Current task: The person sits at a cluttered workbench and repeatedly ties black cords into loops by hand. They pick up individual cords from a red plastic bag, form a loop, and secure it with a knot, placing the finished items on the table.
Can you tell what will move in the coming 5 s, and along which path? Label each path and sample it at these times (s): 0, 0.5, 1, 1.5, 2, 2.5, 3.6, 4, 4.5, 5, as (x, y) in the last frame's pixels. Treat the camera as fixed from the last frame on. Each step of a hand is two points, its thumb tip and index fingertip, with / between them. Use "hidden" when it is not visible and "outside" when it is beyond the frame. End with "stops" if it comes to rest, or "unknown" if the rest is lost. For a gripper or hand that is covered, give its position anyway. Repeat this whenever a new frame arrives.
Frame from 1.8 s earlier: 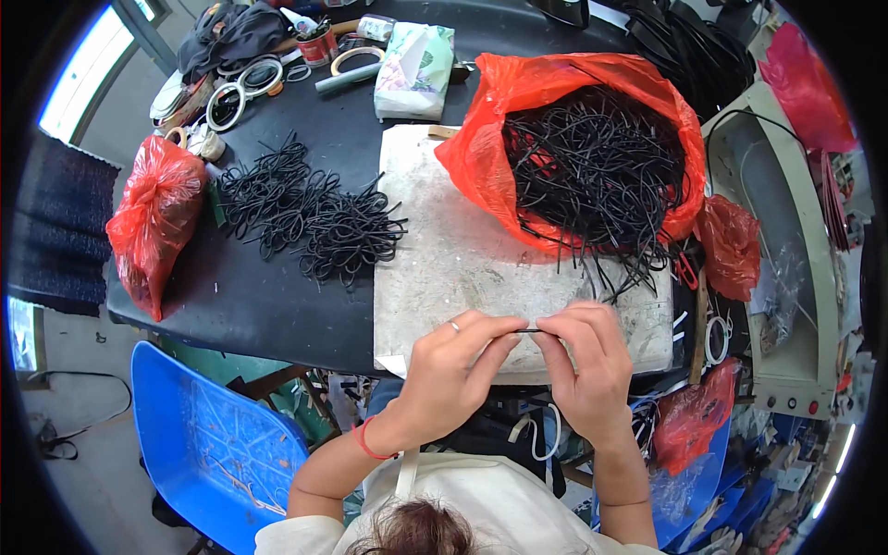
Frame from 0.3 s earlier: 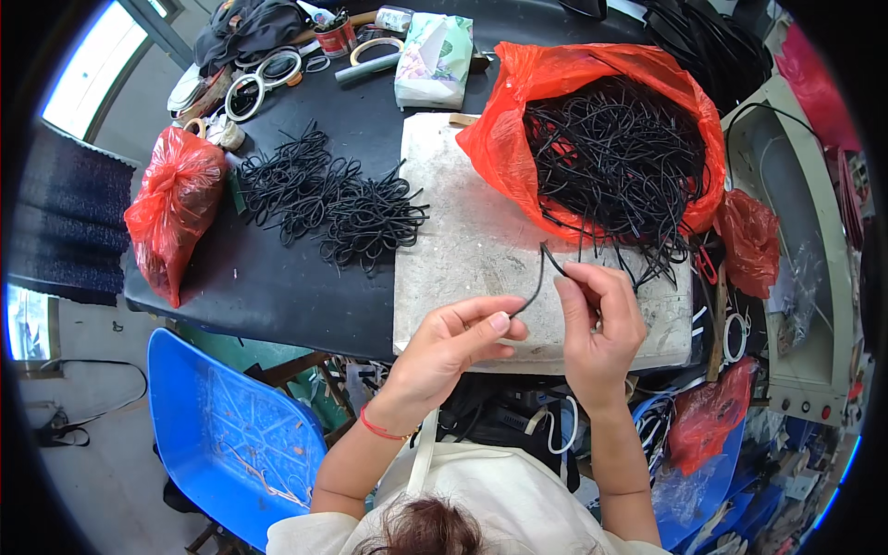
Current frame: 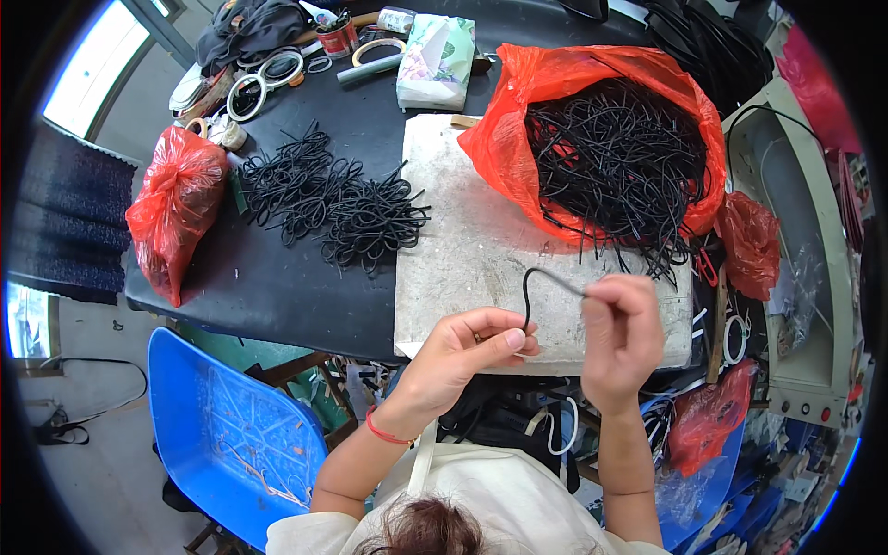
black cord: (533, 272) (501, 270) (495, 293) (504, 329) (515, 313) (515, 315) (524, 329) (528, 330) (528, 326) (538, 337)
left hand: (518, 334)/(527, 328) (501, 306)/(509, 292) (488, 303)/(496, 307) (489, 326)/(492, 316) (499, 326)/(511, 303) (500, 325)/(504, 310) (516, 340)/(516, 318) (520, 340)/(527, 336) (529, 338)/(533, 319) (530, 349)/(528, 338)
right hand: (584, 292)/(592, 283) (525, 311)/(524, 300) (534, 319)/(529, 300) (554, 343)/(535, 324) (521, 331)/(522, 319) (519, 344)/(510, 334) (531, 299)/(528, 300) (541, 295)/(538, 299) (537, 302)/(535, 305) (539, 298)/(535, 318)

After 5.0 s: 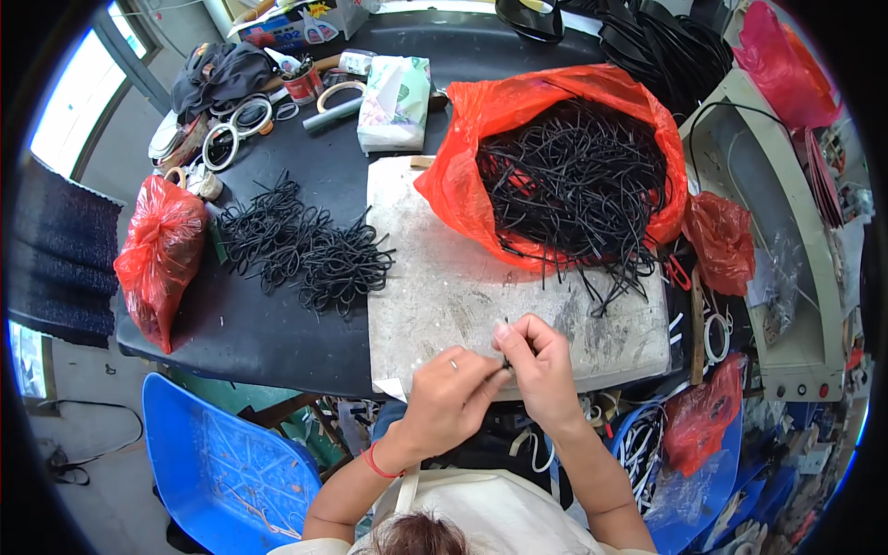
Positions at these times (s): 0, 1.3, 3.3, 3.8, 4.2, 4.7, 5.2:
black cord: (505, 365) (487, 331) (492, 354) (485, 347) (487, 347) (479, 344) (448, 322)
left hand: (499, 376)/(496, 367) (484, 343)/(484, 341) (493, 363)/(496, 359) (484, 361)/(485, 356) (481, 359)/(486, 360) (477, 356)/(482, 359) (428, 323)/(431, 320)
right hand: (502, 328)/(501, 347) (502, 334)/(500, 338) (506, 343)/(511, 354) (511, 340)/(510, 344) (501, 362)/(493, 353) (507, 354)/(489, 353) (516, 320)/(509, 324)

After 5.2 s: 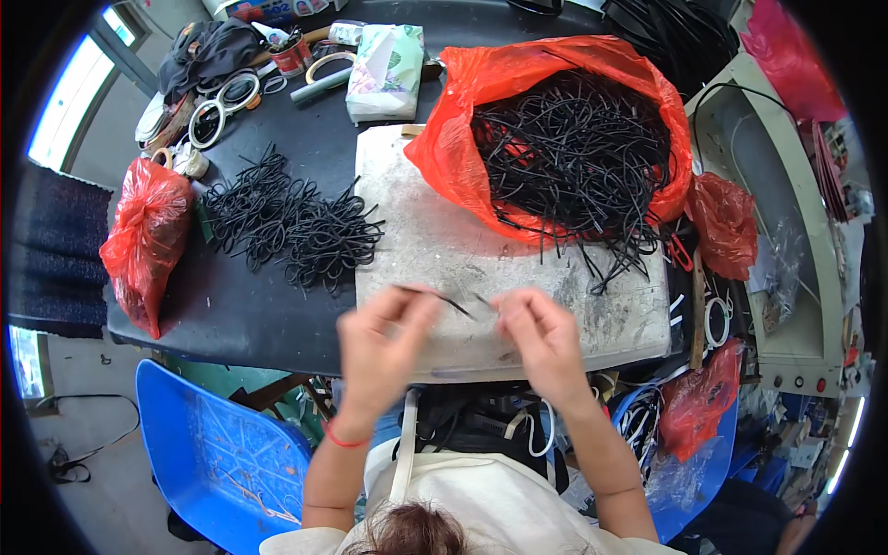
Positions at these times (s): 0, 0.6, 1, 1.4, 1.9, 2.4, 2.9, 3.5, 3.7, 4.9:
black cord: (441, 297) (371, 249) stops
black cord: hidden hidden (470, 311) (499, 291) (460, 297) (453, 297) (460, 300) (465, 316) (491, 327) (480, 343)
left hand: (419, 298)/(423, 295) (484, 303)/(482, 285) (460, 329)/(465, 310) (453, 342)/(460, 333) (454, 314)/(464, 304) (442, 303)/(463, 312) (452, 316)/(459, 310) (448, 324)/(448, 306) (462, 345)/(472, 319) (474, 359)/(469, 297)
right hand: (514, 296)/(506, 299) (529, 277)/(529, 260) (483, 324)/(478, 298) (534, 276)/(538, 262) (477, 318)/(473, 303) (487, 319)/(485, 302) (494, 324)/(489, 307) (509, 338)/(492, 320) (510, 317)/(503, 305) (486, 312)/(487, 316)

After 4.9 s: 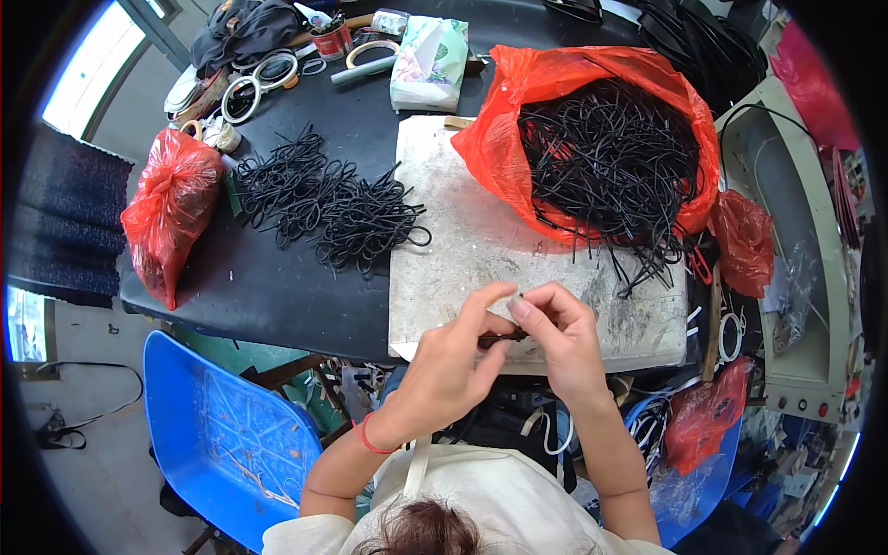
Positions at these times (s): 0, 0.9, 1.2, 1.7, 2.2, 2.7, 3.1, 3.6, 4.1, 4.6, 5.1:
black cord: (511, 334) (526, 334) (538, 325) (516, 312) (509, 310) (518, 332) (528, 342) (517, 304) (528, 305) (516, 316) (512, 330)
left hand: (503, 350)/(504, 288) (523, 341)/(522, 337) (526, 349)/(525, 338) (506, 322)/(507, 317) (502, 313)/(502, 317) (510, 320)/(525, 323) (521, 345)/(531, 345) (515, 314)/(517, 304) (520, 321)/(517, 312) (510, 321)/(507, 326) (447, 325)/(438, 307)
right hand: (519, 304)/(519, 309) (536, 310)/(532, 326) (546, 288)/(546, 310) (532, 315)/(526, 315) (524, 332)/(516, 319) (547, 306)/(535, 294) (541, 302)/(524, 315) (535, 297)/(531, 308) (541, 280)/(541, 301) (526, 332)/(519, 322) (589, 322)/(596, 305)

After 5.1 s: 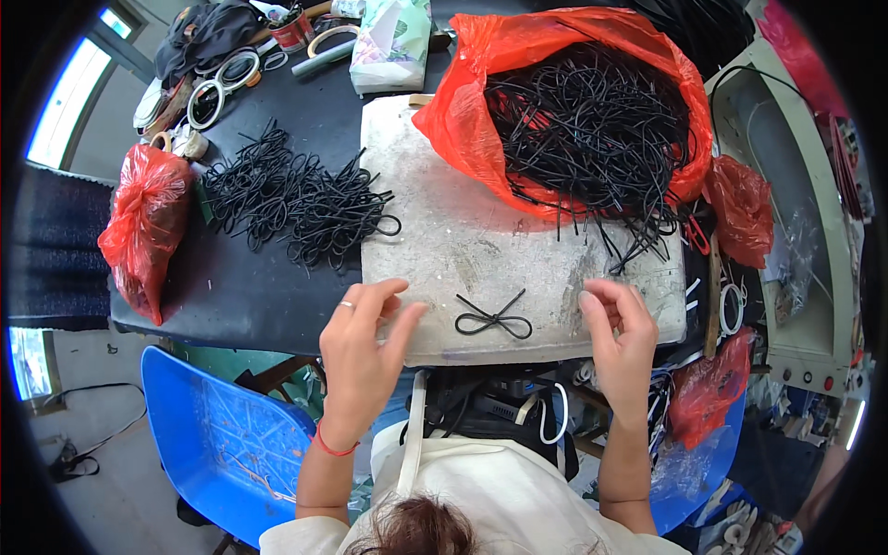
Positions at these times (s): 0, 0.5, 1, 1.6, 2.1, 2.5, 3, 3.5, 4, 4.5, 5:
black cord: (494, 319) (493, 322) (490, 314) (381, 212) stops
black cord: hidden hidden hidden (546, 317) (530, 324) (474, 278) (467, 279) (488, 294) (503, 316) (492, 299) (477, 329)
left hand: (424, 318)/(413, 300) (461, 350)/(465, 324) (465, 317)/(470, 295) (514, 321)/(534, 296) (487, 346)/(497, 335) (479, 294)/(496, 294) (460, 288)/(477, 281) (477, 307)/(493, 310) (486, 328)/(499, 312) (476, 308)/(482, 291) (486, 331)/(482, 303)
right hand: (578, 304)/(585, 286) (524, 346)/(529, 333) (563, 295)/(564, 285) (559, 316)/(563, 306) (576, 305)/(583, 287) (514, 303)/(512, 278) (509, 319)/(503, 301) (513, 323)/(506, 300) (527, 307)/(527, 295) (499, 327)/(495, 319) (496, 313)/(504, 304)

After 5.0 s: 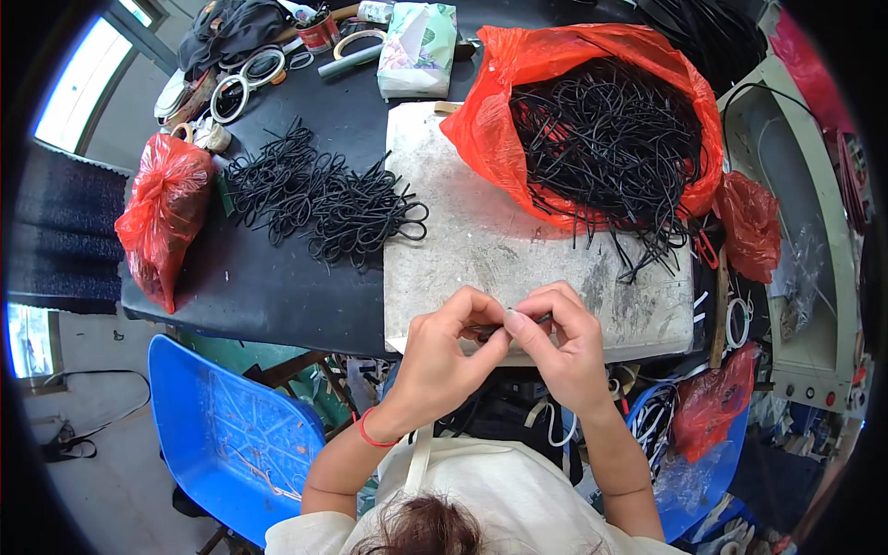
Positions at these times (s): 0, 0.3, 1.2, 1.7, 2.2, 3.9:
black cord: (495, 329) (520, 330) (527, 321) (518, 309) (516, 304) (524, 330)
left hand: (504, 332)/(502, 305) (516, 345)/(511, 298) (524, 337)/(525, 330) (508, 321)/(510, 320) (510, 308)/(514, 320) (520, 334)/(530, 341)
right hand: (515, 314)/(523, 306) (533, 288)/(530, 299) (535, 293)/(540, 317) (534, 306)/(530, 304) (526, 323)/(523, 313) (533, 296)/(514, 308)

